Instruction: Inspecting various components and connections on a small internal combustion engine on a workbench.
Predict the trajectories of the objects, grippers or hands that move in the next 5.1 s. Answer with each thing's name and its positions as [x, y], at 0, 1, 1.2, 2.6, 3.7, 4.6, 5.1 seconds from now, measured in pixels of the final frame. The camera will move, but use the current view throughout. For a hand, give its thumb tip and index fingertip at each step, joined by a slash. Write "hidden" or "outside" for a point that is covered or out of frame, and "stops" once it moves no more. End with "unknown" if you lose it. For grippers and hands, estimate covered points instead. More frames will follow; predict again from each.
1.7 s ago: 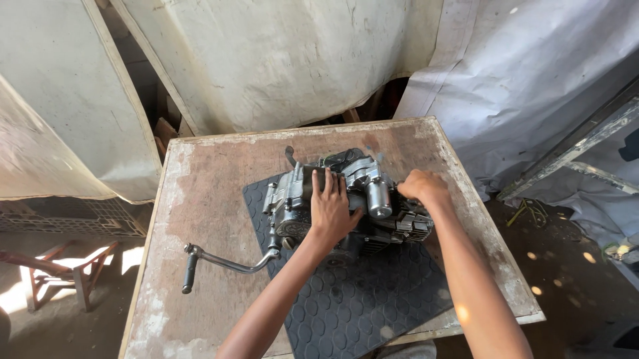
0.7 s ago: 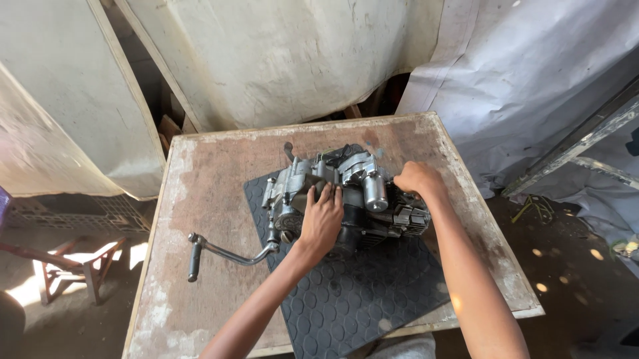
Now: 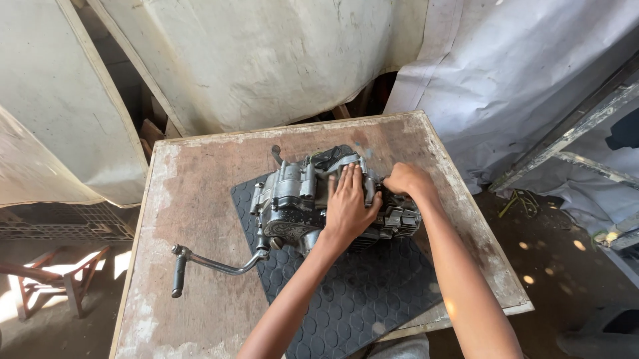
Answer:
dark olive scouring pad: hidden [324, 181] [322, 182] [285, 167] stops
left hand: [379, 193]/[357, 166] [382, 205]/[339, 172] [379, 214]/[337, 174] [322, 190]/[298, 156] [301, 163]/[308, 153] [302, 183]/[298, 161] [301, 176]/[305, 157]

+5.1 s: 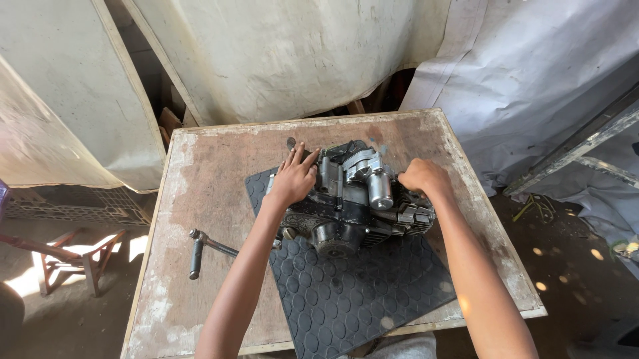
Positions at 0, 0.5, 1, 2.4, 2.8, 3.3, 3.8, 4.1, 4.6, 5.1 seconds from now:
left hand: [314, 168]/[319, 149] [314, 181]/[312, 158] [313, 188]/[310, 162] [328, 194]/[312, 166] [312, 165]/[315, 153] [313, 174]/[312, 155] [332, 191]/[309, 158] [338, 187]/[315, 150] [332, 206]/[312, 163] [335, 175]/[313, 148]

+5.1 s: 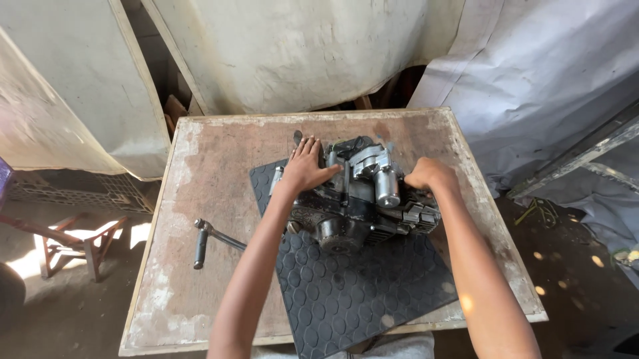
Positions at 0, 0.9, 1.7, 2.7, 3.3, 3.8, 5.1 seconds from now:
dark olive scouring pad: [307, 148] [301, 165] [305, 154] hidden hidden hidden hidden
left hand: [340, 168]/[319, 141] [338, 200]/[316, 159] [341, 193]/[318, 149] [338, 166]/[314, 136] [342, 213]/[313, 167] [345, 164]/[320, 136] [347, 162]/[316, 128]
right hand: [409, 180]/[422, 185] [405, 176]/[420, 183] [409, 173]/[423, 177] stops

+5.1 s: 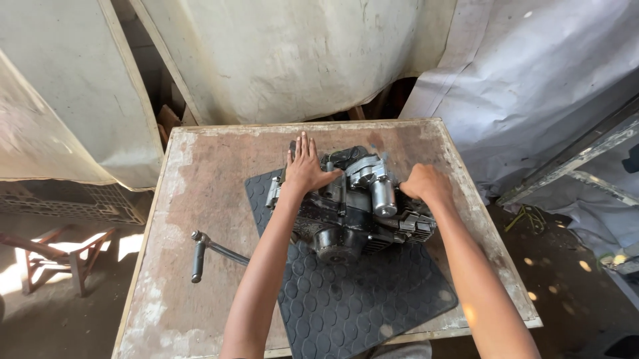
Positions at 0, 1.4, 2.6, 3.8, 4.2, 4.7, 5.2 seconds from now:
left hand: [342, 173]/[311, 140] [337, 183]/[318, 151] [338, 183]/[320, 149] [340, 178]/[314, 148] [334, 227]/[311, 175] [336, 167]/[313, 150] [332, 188]/[302, 155]

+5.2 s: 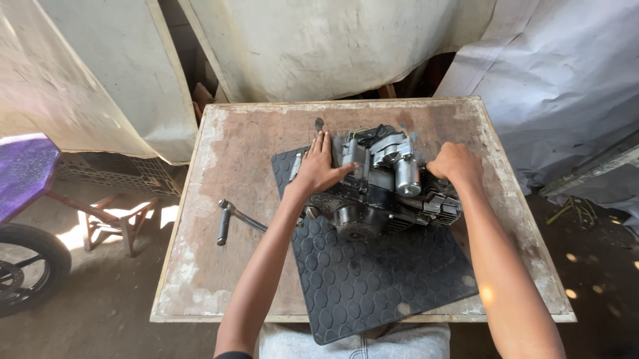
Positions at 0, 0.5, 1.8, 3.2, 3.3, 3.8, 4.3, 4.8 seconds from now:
left hand: [356, 167]/[327, 133] [358, 186]/[329, 147] [362, 186]/[335, 149] [367, 149]/[336, 122] [366, 152]/[335, 123] [364, 182]/[340, 141] [368, 157]/[339, 121] [367, 177]/[341, 135]

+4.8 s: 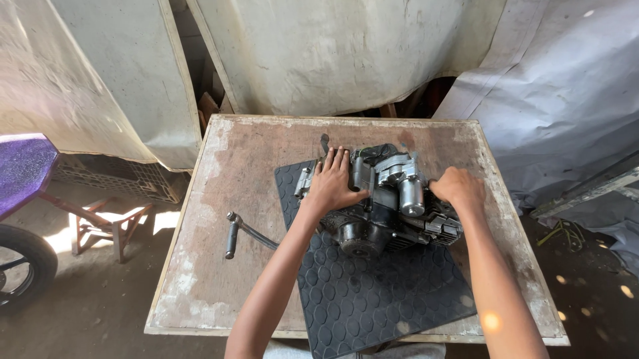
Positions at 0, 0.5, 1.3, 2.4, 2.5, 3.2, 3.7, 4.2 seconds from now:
left hand: [369, 194]/[345, 152] [368, 191]/[347, 151] [369, 199]/[348, 153] [368, 189]/[352, 142] [369, 195]/[352, 149] [345, 157]/[353, 150] [346, 180]/[348, 158] [349, 167]/[350, 150]

